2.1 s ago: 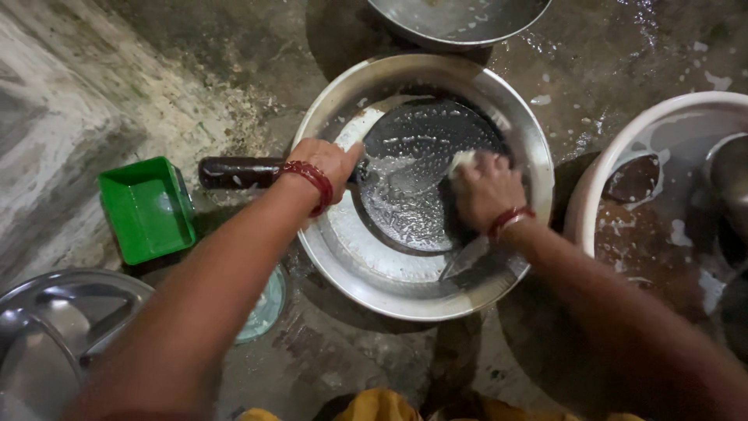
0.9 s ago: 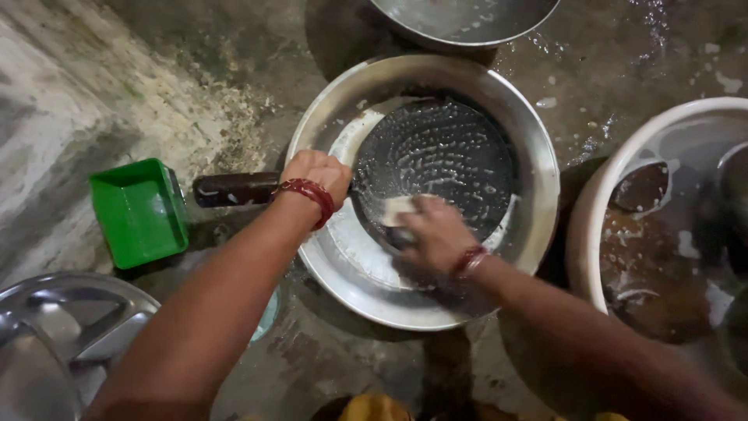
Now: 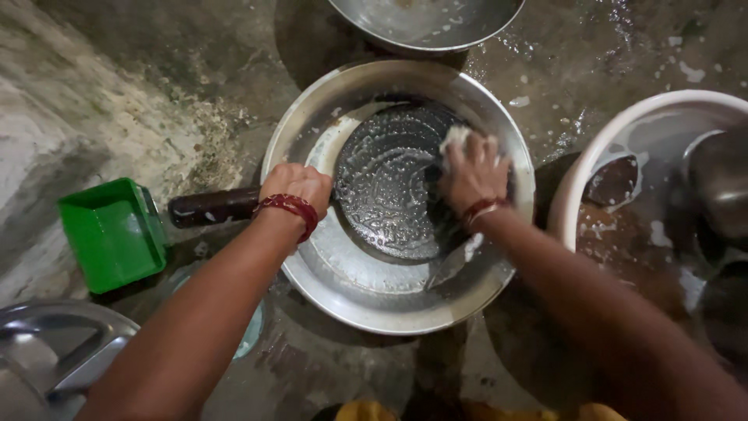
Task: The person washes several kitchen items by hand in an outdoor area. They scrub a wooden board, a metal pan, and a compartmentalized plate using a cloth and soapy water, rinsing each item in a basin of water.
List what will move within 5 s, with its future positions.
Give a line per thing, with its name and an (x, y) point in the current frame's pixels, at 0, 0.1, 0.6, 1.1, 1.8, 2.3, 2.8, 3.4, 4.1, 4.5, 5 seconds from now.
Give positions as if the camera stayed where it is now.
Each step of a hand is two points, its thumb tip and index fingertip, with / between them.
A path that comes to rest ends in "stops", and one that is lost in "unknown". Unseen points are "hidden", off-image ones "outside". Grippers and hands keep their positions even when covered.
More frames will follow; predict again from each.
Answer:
soapy scrubbing cloth: (455, 144) (434, 170) (439, 182) (354, 135) (404, 202) (394, 113) (429, 175) (404, 109) (347, 151) (452, 147) (386, 133)
right hand: (438, 176)/(445, 148) (421, 206)/(431, 174) (437, 220)/(436, 187) (357, 174)/(359, 138) (399, 230)/(406, 203) (387, 156)/(389, 109) (421, 206)/(426, 178) (396, 154)/(403, 111) (351, 186)/(351, 157) (438, 182)/(446, 152) (383, 174)/(387, 143)

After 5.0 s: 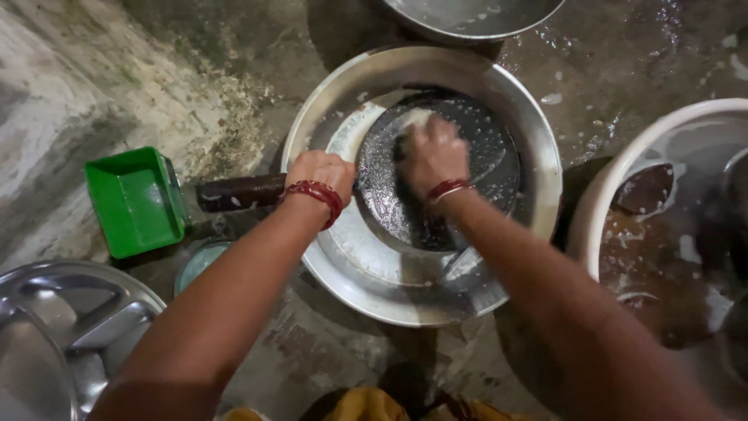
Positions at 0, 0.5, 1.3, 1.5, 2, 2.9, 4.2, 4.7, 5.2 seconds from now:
black flat pan with handle: (428, 173) (433, 171) (430, 176) (429, 177) (432, 176) (435, 174) (446, 181) (446, 180) (479, 144)
soapy scrubbing cloth: (415, 123) (400, 120) (367, 145) (447, 104) (417, 203) (373, 176) (439, 183) (501, 147) (657, 66)
left hand: (337, 180)/(336, 180) (340, 181)/(338, 181) (336, 183)/(335, 184) (339, 182)/(338, 182) (341, 182)/(340, 182) (345, 183)/(343, 178) (373, 219)/(388, 158) (414, 238)/(431, 221) (431, 187)/(455, 165)
right hand: (409, 164)/(415, 132) (395, 162)/(404, 127) (375, 182)/(369, 149) (437, 150)/(441, 111) (413, 236)/(425, 206) (378, 217)/(375, 182) (433, 215)/(439, 187) (500, 153)/(502, 148) (683, 53)/(664, 50)

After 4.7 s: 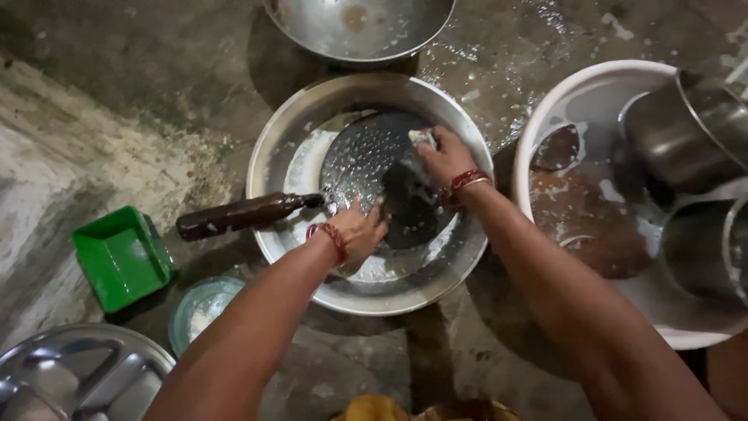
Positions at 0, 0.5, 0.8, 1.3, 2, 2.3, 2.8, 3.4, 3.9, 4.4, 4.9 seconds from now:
black flat pan with handle: (383, 179) (393, 140) (371, 150) (351, 178) (331, 212) (333, 214) (334, 215) (335, 214) (332, 218) stops
soapy scrubbing cloth: (421, 140) (508, 49) (461, 94) (328, 138) (376, 177) (289, 144) (378, 193) (373, 215) (278, 191) (351, 164) (323, 154)
left hand: (369, 236)/(383, 218) (363, 184)/(380, 162) (338, 128)/(334, 125) (296, 118)/(300, 138) (284, 149)/(284, 173) (275, 143)/(281, 163) (295, 157)/(289, 174) (292, 157)/(285, 169) (247, 154)/(271, 158) (287, 174)/(292, 173) (286, 172)/(291, 180)
right hand: (420, 146)/(423, 142) (519, 35)/(510, 36) (471, 81)/(464, 85) (332, 173)/(336, 144) (367, 201)/(370, 178) (293, 170)/(291, 147) (371, 214)/(375, 189) (380, 246)/(371, 220) (279, 212)/(281, 197) (345, 171)/(349, 162) (324, 163)/(325, 153)

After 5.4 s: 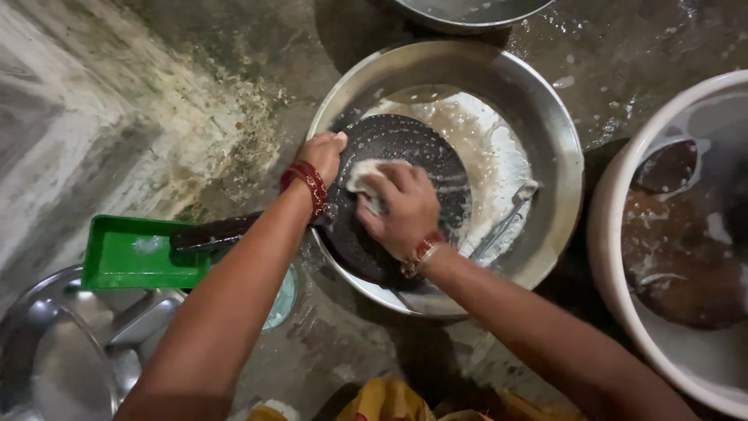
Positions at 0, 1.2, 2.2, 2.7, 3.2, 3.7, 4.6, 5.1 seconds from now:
black flat pan with handle: (388, 201) (492, 149) (419, 182) (427, 172) (421, 175) (423, 182) (416, 176) (426, 174)
soapy scrubbing cloth: (367, 180) (587, 91) (484, 164) (384, 137) (383, 185) (358, 163) (467, 105) (375, 154)
left hand: (342, 136)/(343, 147) (500, 198)/(521, 172) (373, 235)/(396, 213) (310, 214)/(313, 185) (302, 212)/(319, 179) (294, 207)/(318, 180) (294, 203)/(319, 169) (295, 202)/(319, 174)
right hand: (372, 197)/(375, 178) (584, 88)/(568, 94) (476, 174)/(491, 150) (391, 170)/(397, 140) (396, 218)/(395, 191) (363, 198)/(358, 170) (456, 147)/(461, 108) (369, 196)/(374, 156)

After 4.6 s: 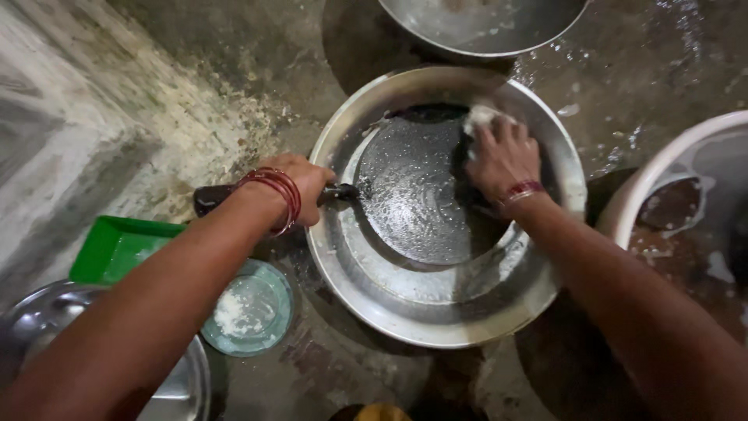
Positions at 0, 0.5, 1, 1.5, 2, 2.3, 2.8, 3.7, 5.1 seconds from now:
black flat pan with handle: (428, 191) (438, 189) (429, 189) (436, 189) (432, 189) (441, 186) (435, 190) (444, 231) outside
soapy scrubbing cloth: (480, 122) (387, 166) (477, 164) (425, 115) (438, 211) (390, 148) (473, 190) (515, 220) (515, 220)
left hand: (306, 213)/(331, 180) (308, 212)/(332, 185) (309, 217)/(330, 185) (308, 212)/(332, 183) (312, 216)/(328, 193) (312, 216)/(331, 189) (314, 222)/(328, 192) (330, 192)/(348, 163) (533, 76)/(559, 34)
right hand: (468, 163)/(474, 124) (380, 208)/(386, 169) (457, 201)/(463, 168) (415, 148)/(425, 113) (422, 243)/(433, 208) (383, 193)/(392, 154) (458, 230)/(468, 195) (567, 177)/(550, 153) (726, 164)/(723, 148)

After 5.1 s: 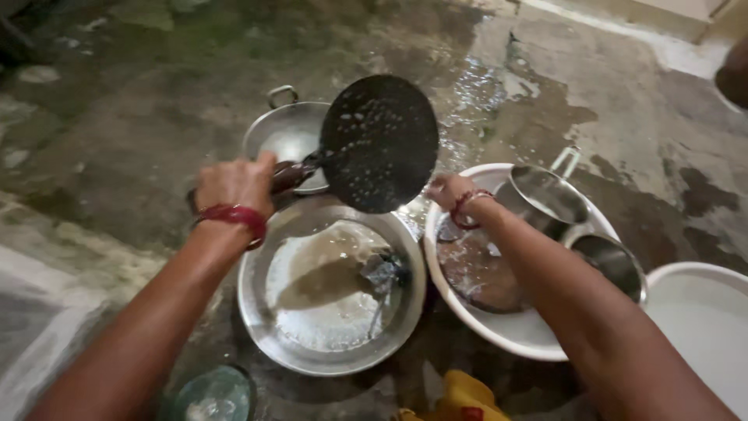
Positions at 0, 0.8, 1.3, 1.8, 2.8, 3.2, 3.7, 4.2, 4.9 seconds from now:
black flat pan with handle: (374, 146) (466, 151) (463, 161) (464, 172) (464, 176) (448, 182) (491, 173) (486, 175) (444, 185)
left hand: (260, 185)/(266, 172) (400, 163)/(403, 156) (400, 174)/(401, 168) (401, 192)/(399, 188) (247, 248)/(255, 234) (260, 260)/(268, 248) (326, 215)/(332, 213) (290, 238)/(297, 234) (192, 302)/(205, 287)
right hand: (426, 191)/(431, 185) (441, 163)/(454, 167) (436, 184)/(449, 186) (440, 218)/(458, 197) (389, 179)/(383, 165) (374, 198)/(360, 187) (455, 107)/(472, 84) (432, 123)/(437, 92) (340, 156)/(332, 149)

